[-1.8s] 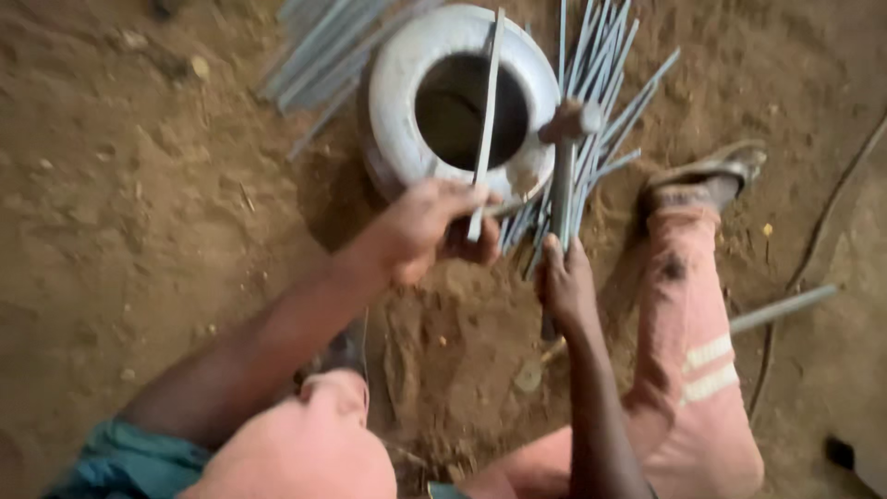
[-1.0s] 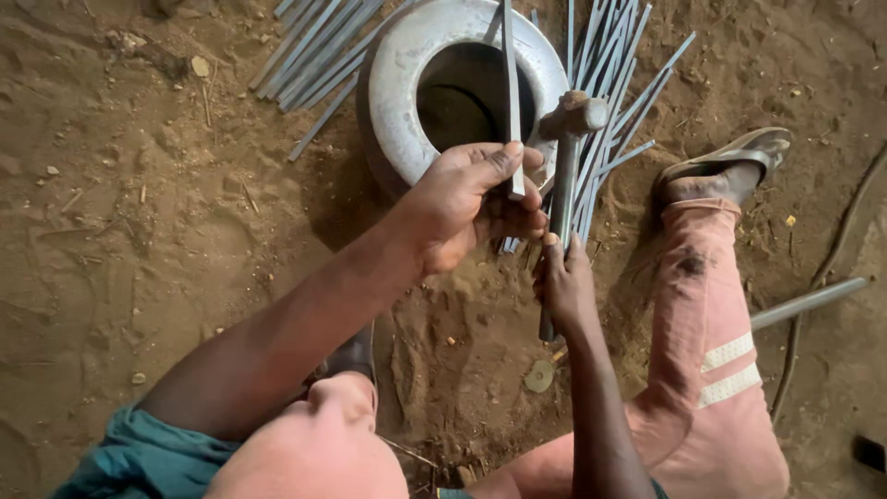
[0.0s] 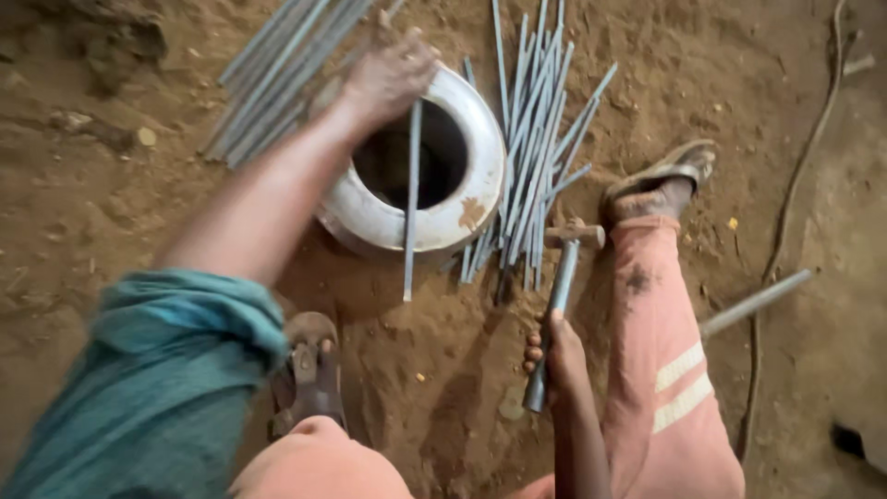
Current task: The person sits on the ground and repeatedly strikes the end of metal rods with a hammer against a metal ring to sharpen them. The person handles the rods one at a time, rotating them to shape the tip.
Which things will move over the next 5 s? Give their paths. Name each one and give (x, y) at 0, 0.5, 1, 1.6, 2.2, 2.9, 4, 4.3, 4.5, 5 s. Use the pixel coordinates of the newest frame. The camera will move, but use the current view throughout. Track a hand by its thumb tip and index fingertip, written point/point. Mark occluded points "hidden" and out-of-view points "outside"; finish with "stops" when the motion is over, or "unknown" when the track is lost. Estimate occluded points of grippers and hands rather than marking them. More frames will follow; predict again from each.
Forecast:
hammer with metal handle: (560, 294) (545, 294) (513, 268) (509, 257) (571, 225) (506, 244) (507, 251) (511, 243) (565, 196) (566, 178)
thin grey metal rod: (413, 187) (380, 200) (437, 203) (442, 167) (429, 171) (420, 173) (420, 160) (418, 135) (416, 145) (409, 138)
left hand: (415, 77)/(440, 57) (278, 242)/(268, 243) (442, 285)/(441, 294) (444, 231)/(444, 252) (411, 246)/(410, 272) (393, 237)/(411, 263) (399, 255)/(392, 274) (393, 231)/(393, 260) stops
right hand: (558, 308)/(540, 316) (545, 306)/(526, 313) (508, 294)/(495, 300) (500, 283)/(493, 291) (550, 273)/(528, 268) (499, 268)/(501, 278) (498, 270)/(499, 284) (509, 267)/(496, 286) (531, 273)/(517, 262) (537, 245)/(531, 252)

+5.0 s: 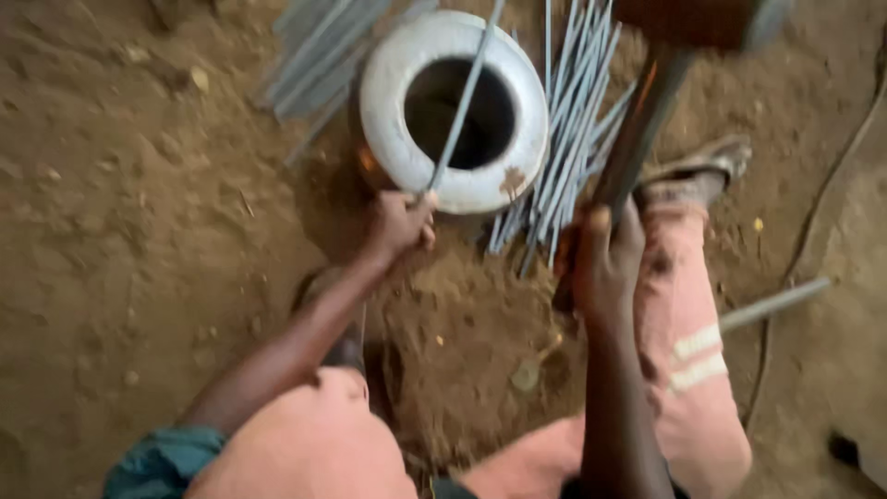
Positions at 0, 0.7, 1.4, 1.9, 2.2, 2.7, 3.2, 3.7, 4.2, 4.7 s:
hammer with metal handle: (631, 152) (518, 154) (561, 225) (553, 221) stops
thin grey metal rod: (464, 103) (462, 90) (472, 122) (495, 108) (504, 116) (483, 122) (528, 97) (523, 111) (518, 112) (515, 117)
left hand: (436, 196)/(431, 227) (435, 199)/(428, 229) (454, 196)/(434, 208) (496, 161)/(466, 196) (520, 157)/(479, 191) (459, 211)/(431, 230) (551, 142)/(510, 158) (549, 173)/(493, 198) (533, 166)/(489, 192) (528, 180)/(490, 197)
right hand: (593, 217)/(582, 225) (519, 192)/(515, 204) (548, 236)/(546, 247) (541, 242)/(541, 254) stops

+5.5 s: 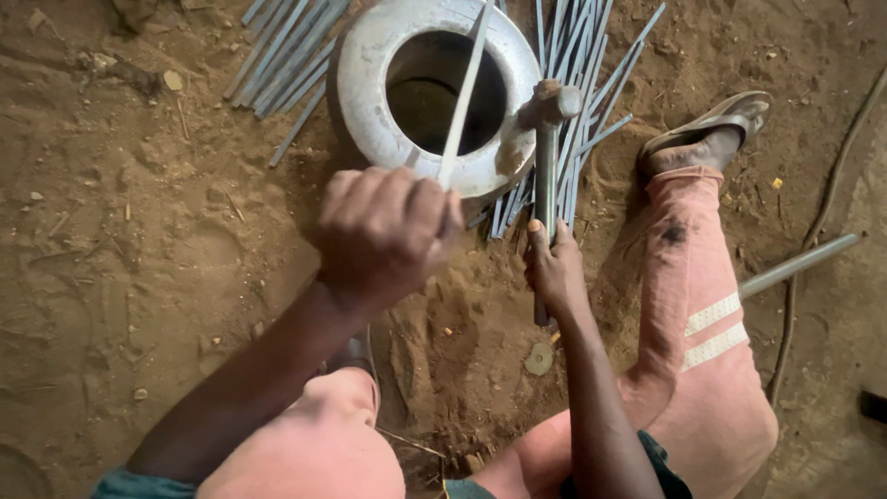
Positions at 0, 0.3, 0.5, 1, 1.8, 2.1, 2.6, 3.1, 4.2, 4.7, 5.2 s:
hammer with metal handle: (546, 191) (547, 190) (546, 193) (653, 115) (564, 212) (563, 220) (545, 204) (565, 186) (551, 158) (539, 149) (550, 184)
thin grey metal rod: (464, 100) (438, 116) (440, 112) (442, 106) (454, 102) (481, 81) (457, 90) (446, 92) (450, 97) (442, 101) (444, 90)
left hand: (447, 186)/(421, 196) (394, 216)/(374, 232) (390, 219)/(374, 233) (403, 198)/(389, 213) (449, 171)/(462, 188) (483, 152)/(491, 173) (425, 190)/(415, 193) (425, 189)/(423, 210) (427, 184)/(423, 209) (422, 185)/(419, 209) (429, 166)/(458, 174)
right hand: (536, 220)/(535, 235) (535, 220)/(536, 234) (536, 222)/(537, 238) (582, 197)/(564, 191) (561, 229)/(558, 237) (554, 238)/(549, 254) (538, 235)/(533, 249) (553, 225)/(535, 235) (541, 190)/(536, 205) (528, 179)/(524, 190) (542, 221)/(543, 234)

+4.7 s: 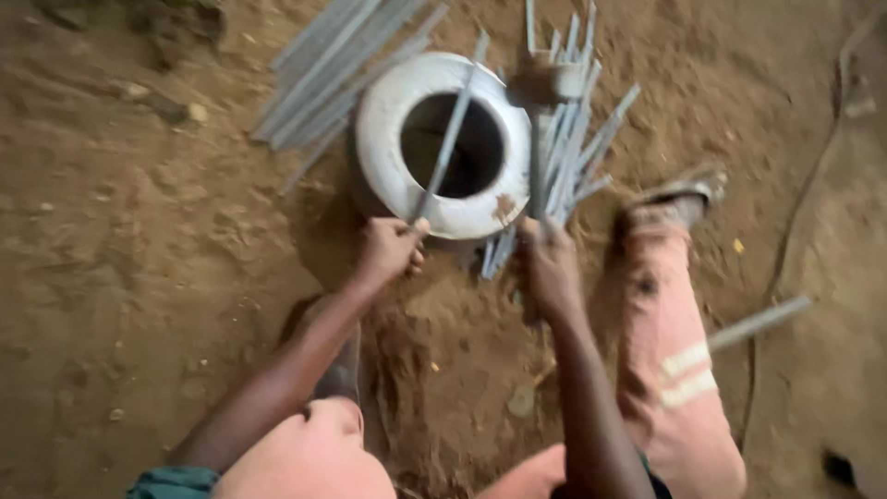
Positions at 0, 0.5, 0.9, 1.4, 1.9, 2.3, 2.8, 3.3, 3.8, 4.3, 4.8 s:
hammer with metal handle: (538, 180) (544, 213) (539, 222) (535, 224) (537, 230) (622, 161) (535, 151) (479, 201) (477, 268) (482, 253) (443, 128)
thin grey metal rod: (450, 134) (459, 123) (482, 123) (475, 133) (399, 104) (398, 101) (395, 100) (383, 85) (390, 99) (386, 113) (380, 100)
left hand: (428, 208)/(423, 230) (441, 188)/(466, 198) (464, 181)/(486, 200) (460, 198)/(471, 215) (370, 189)/(374, 201) (367, 175)/(364, 207) (362, 177)/(359, 211) (358, 178)/(358, 207) (371, 183)/(365, 205) (367, 182)/(379, 204) (365, 181)/(376, 204)
right hand: (527, 206)/(522, 216) (536, 246)/(536, 258) (530, 249)/(530, 264) (526, 249)/(525, 261) (528, 253)/(522, 267) (555, 240)/(529, 224) (522, 207)/(506, 213) (478, 243)/(480, 254) (475, 302)/(479, 303) (480, 278)/(467, 293) (436, 173)/(434, 184)

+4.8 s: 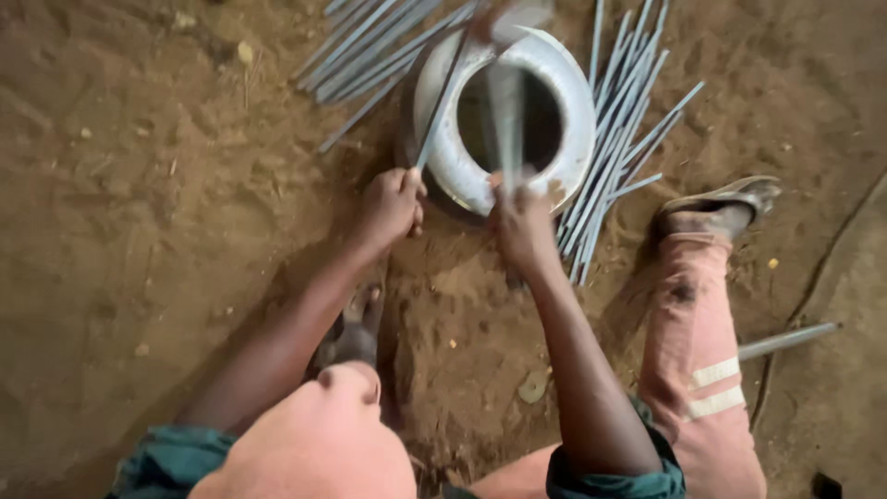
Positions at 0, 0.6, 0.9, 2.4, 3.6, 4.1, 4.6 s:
hammer with metal handle: (509, 132) (517, 282) (517, 274) (557, 267) (555, 275) stops
thin grey metal rod: (443, 94) (451, 100) (451, 97) (460, 119) (508, 129) (495, 147) (490, 138)
left hand: (417, 174)/(423, 198) (435, 180)/(427, 199) (426, 183)/(425, 207) (422, 194)/(442, 213) (491, 208)/(481, 216) (510, 62)/(543, 57) (519, 58)/(533, 28)
right hand: (495, 176)/(490, 187) (505, 313)/(500, 317) (510, 308)/(501, 318) (547, 296)/(543, 306) (542, 299)/(538, 311) (543, 301)/(535, 312) (547, 303)/(531, 317)

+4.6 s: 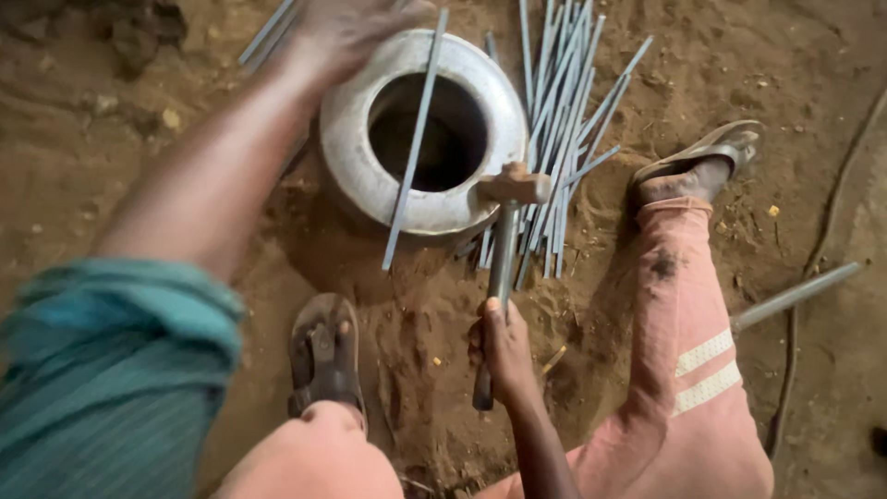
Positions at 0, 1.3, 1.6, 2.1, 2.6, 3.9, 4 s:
hammer with metal handle: (500, 270) (515, 280) (512, 279) (515, 275) (561, 230) (521, 268) (504, 288)
thin grey metal rod: (416, 139) (432, 154) (443, 138) (426, 120) (428, 121) (440, 136) (441, 137)
left hand: (423, 49)/(431, 15) (444, 252)/(442, 261) (478, 212)/(474, 215) (414, 229)/(397, 237) (403, 237)/(395, 241) (428, 224)/(430, 247) (430, 221)/(434, 244)
right hand: (497, 302)/(486, 318) (514, 303)/(493, 317) (514, 300)/(493, 313) (516, 300)/(493, 315) (516, 313)/(507, 302) (507, 313)/(499, 316) (501, 316)/(492, 324)

